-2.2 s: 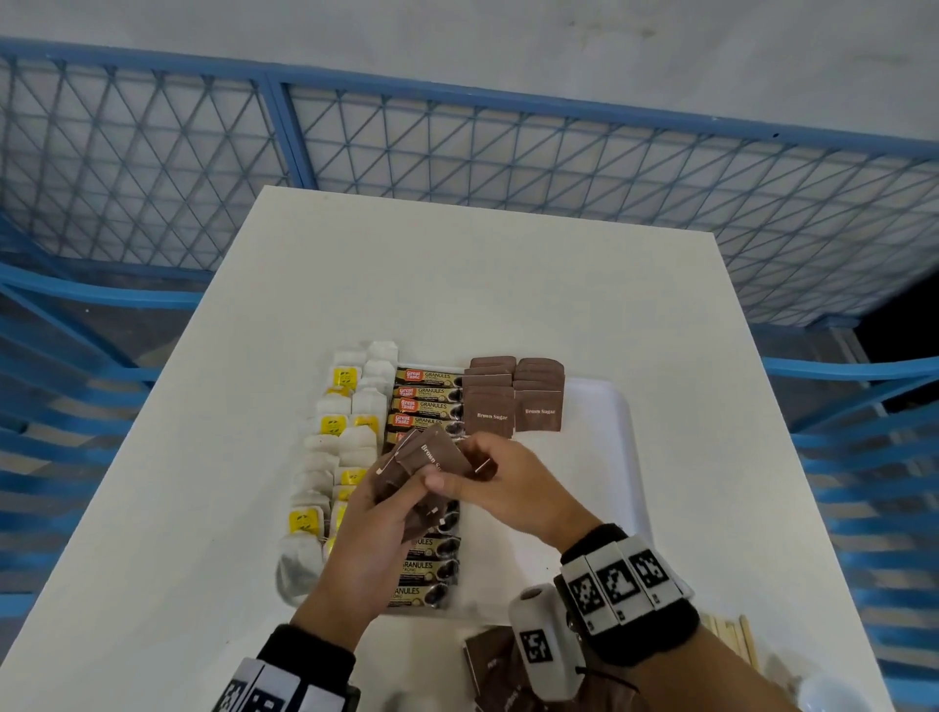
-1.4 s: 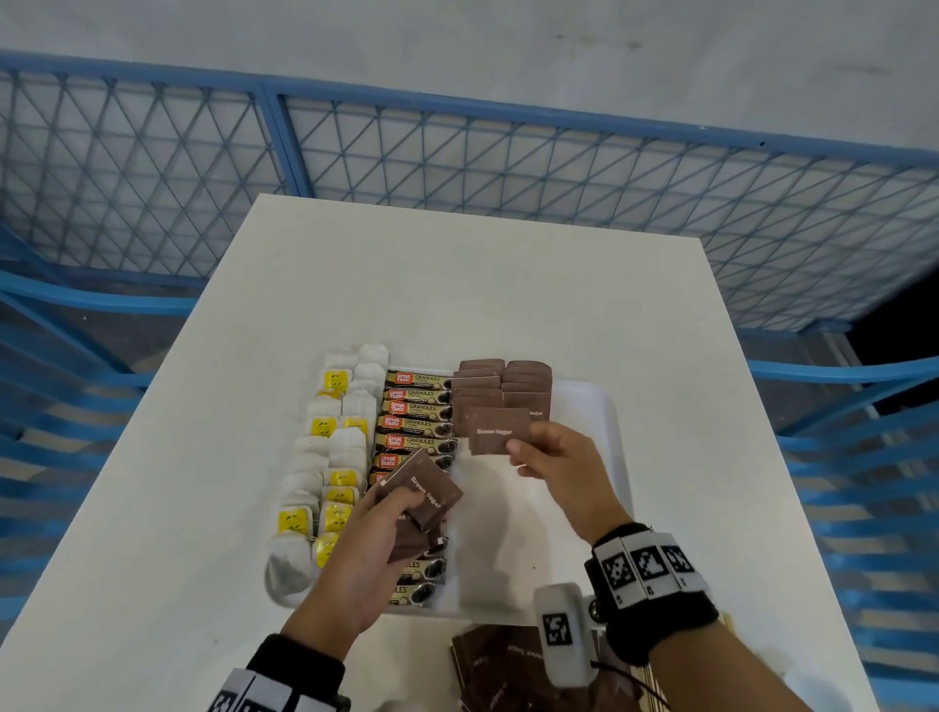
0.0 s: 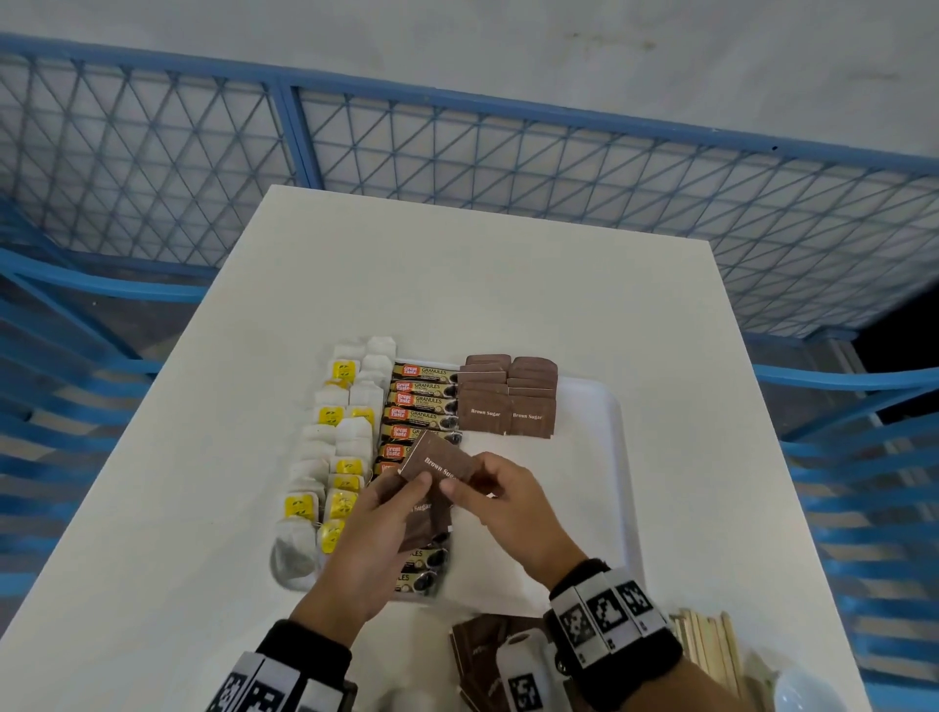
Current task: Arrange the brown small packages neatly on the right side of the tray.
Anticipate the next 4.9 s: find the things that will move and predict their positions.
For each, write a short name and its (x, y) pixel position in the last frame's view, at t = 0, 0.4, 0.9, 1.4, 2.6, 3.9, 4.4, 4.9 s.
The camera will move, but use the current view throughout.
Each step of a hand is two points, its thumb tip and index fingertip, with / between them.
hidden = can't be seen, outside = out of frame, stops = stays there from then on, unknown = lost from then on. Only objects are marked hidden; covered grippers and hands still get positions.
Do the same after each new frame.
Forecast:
small stack of brown sugar packets: (420, 499) (403, 507) (398, 508) (413, 499) (446, 470) (485, 437) stops
brown sugar packet: (439, 462) (488, 423) (483, 420) (484, 420) (484, 420) hidden hidden hidden
brown sugar packet: hidden hidden hidden (427, 488) (533, 423) (530, 424) (532, 427) (533, 432)
left hand: (434, 478)/(442, 468) (411, 496)/(412, 464) (407, 492)/(412, 474) (416, 494)/(425, 470) (445, 481)/(452, 443) (482, 434)/(475, 409) (478, 440)/(474, 419) (530, 698)/(525, 657)
right hand: (444, 483)/(451, 485) (496, 436)/(499, 440) (492, 428)/(508, 415) (457, 433)/(458, 455) (543, 425)/(560, 418) (544, 438)/(553, 437) (548, 436)/(564, 437) (571, 612)/(569, 602)

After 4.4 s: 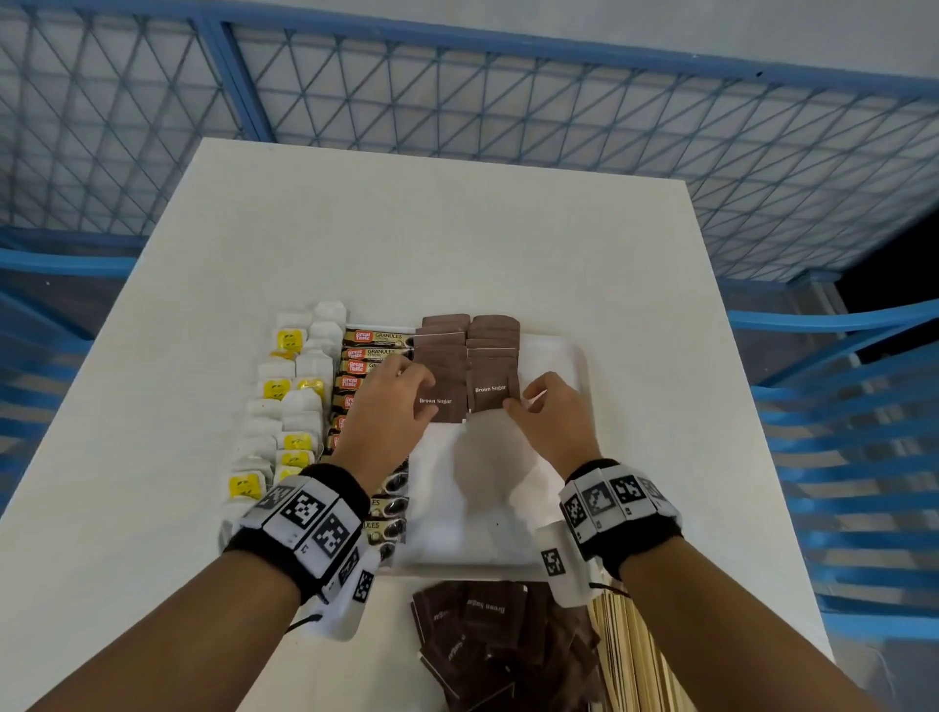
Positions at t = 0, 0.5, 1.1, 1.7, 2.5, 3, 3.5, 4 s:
large bunch of brown sugar packets: hidden (511, 637) (501, 648) (472, 643) (357, 698) outside (346, 633) (315, 660)
left hand: (433, 405)/(429, 384) (482, 663)/(481, 622) (482, 707)/(495, 593) (425, 625)/(451, 608) (317, 647)/(380, 612) (361, 671)/(409, 655) (370, 623)/(390, 594) (368, 654)/(376, 641)
right hand: (509, 396)/(526, 397) (526, 576)/(525, 566) (535, 687)/(495, 609) (509, 644)/(486, 600) (401, 691)/(380, 680) (371, 663)/(362, 619) (372, 579)/(369, 506) outside/(266, 577)

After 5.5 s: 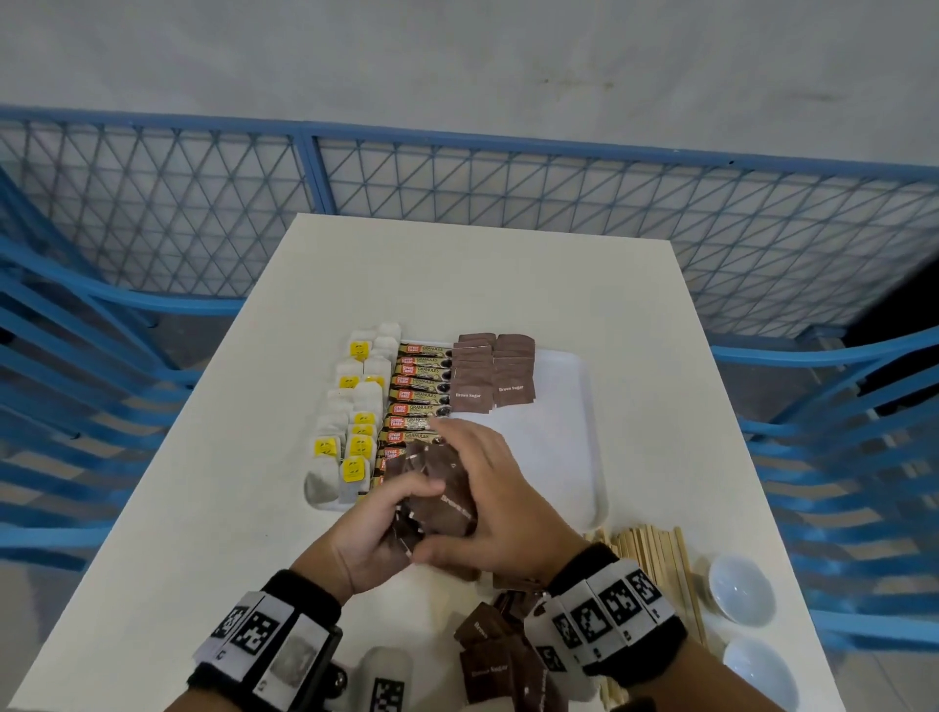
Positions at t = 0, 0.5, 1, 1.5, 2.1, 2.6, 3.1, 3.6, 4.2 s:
large bunch of brown sugar packets: (431, 492) (446, 474) (419, 470) (383, 455) (385, 455) (394, 449) (392, 448) (398, 457) (402, 457)
brown sugar packet: hidden (498, 461) (452, 452) (469, 392) (462, 392) (454, 384) stops
brown sugar packet: hidden hidden hidden (401, 461) (401, 457) (411, 447) (416, 453) (514, 400) (511, 391)
left hand: (455, 498)/(471, 482) (483, 485)/(491, 458) (455, 489)/(463, 455) (405, 462)/(414, 445) (401, 451)/(411, 435) (410, 440)/(421, 424) (397, 428)/(421, 423) (409, 442)/(420, 430) (413, 441)/(425, 432)
right hand: (404, 559)/(423, 419) (485, 486)/(498, 477) (471, 470)/(472, 464) (487, 405)/(491, 401) (477, 399)/(491, 397) (452, 386)/(462, 400) (430, 450)/(432, 439) (524, 397)/(530, 390) (518, 388)/(530, 377)

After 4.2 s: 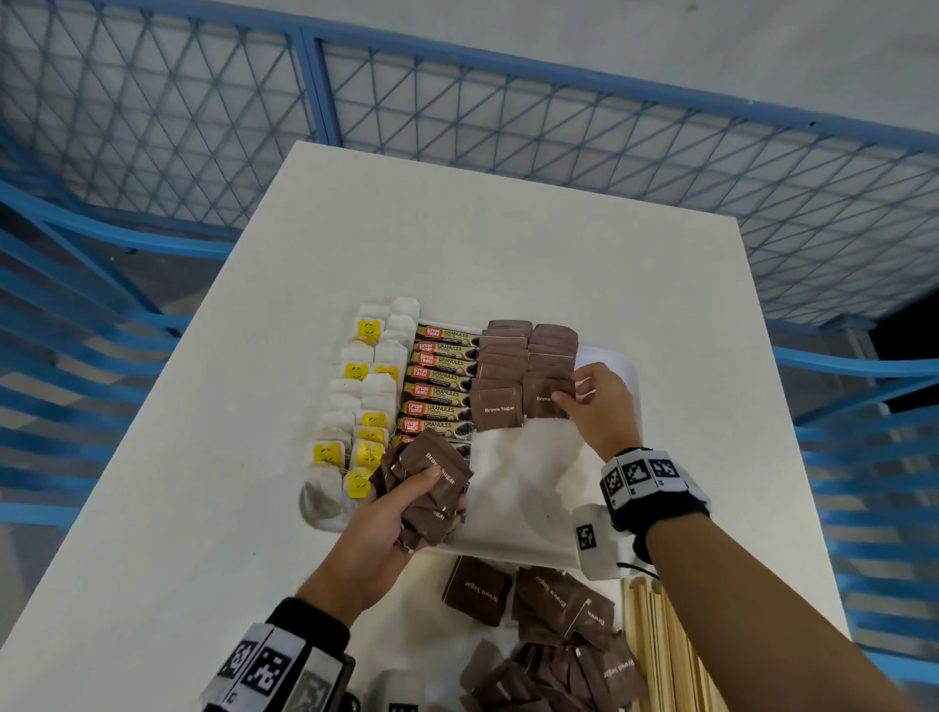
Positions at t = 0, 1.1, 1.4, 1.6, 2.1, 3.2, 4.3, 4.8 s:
brown sugar packet: (436, 464) (511, 430) (548, 413) (547, 407) (545, 409) hidden (549, 407) (549, 407)
brown sugar packet: hidden (450, 479) (451, 477) (450, 476) (460, 469) (496, 422) (498, 422) hidden
brown sugar packet: hidden hidden hidden hidden hidden (434, 508) (454, 487) (499, 437)
left hand: (439, 471)/(450, 453) (449, 492)/(461, 463) (445, 492)/(459, 464) (444, 491)/(453, 462) (451, 487)/(460, 464) (427, 487)/(442, 470) (437, 475)/(436, 454) (418, 479)/(431, 463)
right hand: (556, 393)/(572, 381) (528, 431)/(526, 420) (564, 410)/(560, 398) (565, 402)/(562, 389) (554, 397)/(563, 383) (509, 424)/(518, 414) (461, 486)/(479, 478) (510, 437)/(516, 426)

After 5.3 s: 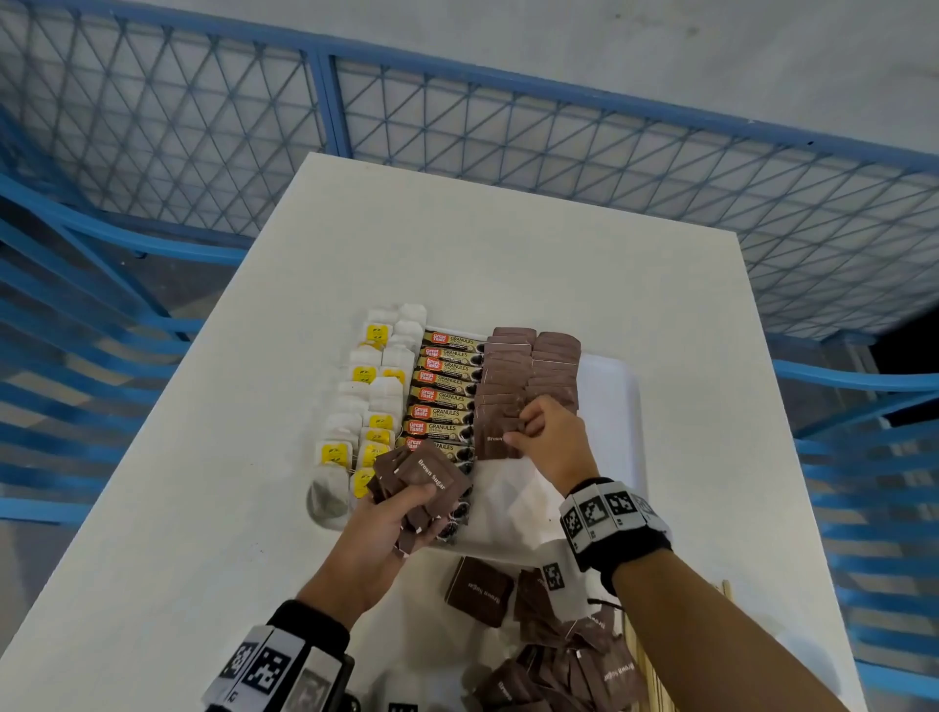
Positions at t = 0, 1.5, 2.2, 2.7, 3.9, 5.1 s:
large bunch of brown sugar packets: (418, 489) (437, 493) (441, 488) (433, 491) (431, 487) (438, 502)
brown sugar packet: (433, 476) (550, 422) (553, 419) (553, 419) hidden hidden
brown sugar packet: hidden (453, 484) (477, 477) (542, 443) (552, 434) hidden
brown sugar packet: hidden hidden hidden (436, 474) (455, 464) (549, 440)
left hand: (434, 487)/(437, 463) (455, 498)/(462, 474) (451, 482)/(451, 452) (434, 477)/(453, 463) (451, 485)/(455, 463) (449, 492)/(457, 474)
right hand: (505, 436)/(521, 419) (564, 421)/(571, 415) (496, 440)/(502, 466) (542, 449)/(539, 437) (459, 479)/(472, 478) (558, 437)/(576, 428)

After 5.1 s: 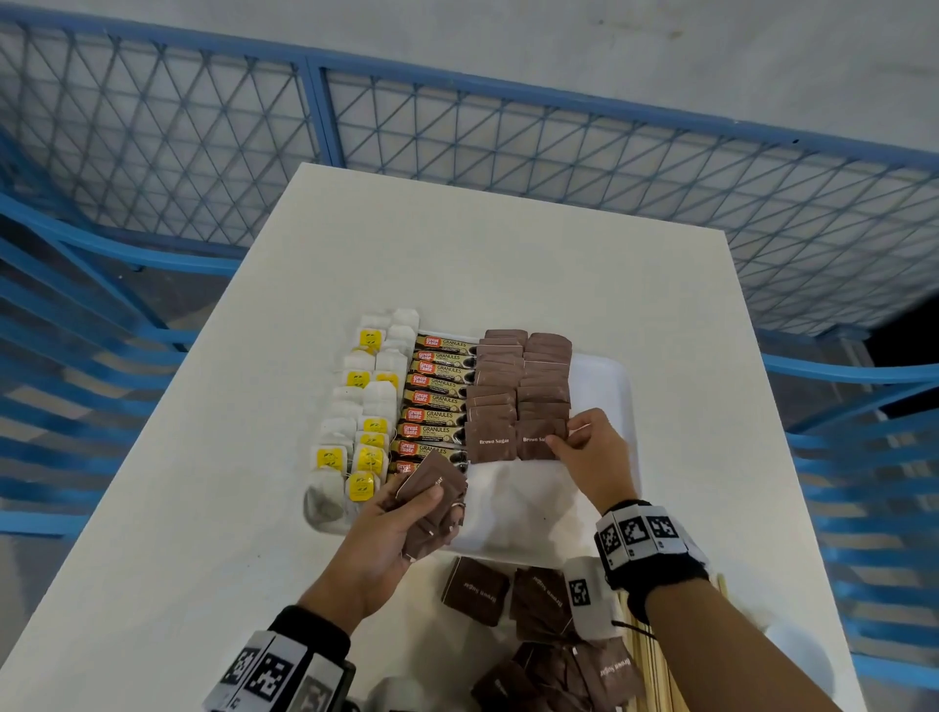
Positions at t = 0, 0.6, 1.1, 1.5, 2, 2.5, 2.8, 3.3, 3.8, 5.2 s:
large bunch of brown sugar packets: (431, 502) (434, 502) (411, 512) (413, 506) (426, 501) (429, 510) (448, 500) (497, 467) (501, 460) (501, 470)
brown sugar packet: (433, 484) (457, 478) (498, 451) (491, 450) (492, 452) (492, 452) (492, 452) hidden hidden hidden
brown sugar packet: hidden hidden hidden hidden (432, 492) (472, 499) (556, 455) (547, 456) (546, 453) (552, 467)
left hand: (443, 492)/(450, 474) (447, 502)/(454, 482) (419, 502)/(432, 479) (424, 506)/(429, 474) (438, 504)/(433, 474) (434, 514)/(451, 483) (444, 507)/(454, 488) (495, 471)/(494, 460) (496, 465)/(487, 437) (428, 661)/(441, 646)
right hand: (551, 436)/(569, 427) (469, 476)/(468, 473) (507, 457)/(513, 455) (500, 452)/(512, 443) (470, 450)/(473, 458) (486, 506)/(488, 503) (563, 468)/(564, 469) (556, 463)/(565, 460) (554, 459)/(572, 462) (541, 592)/(531, 575)

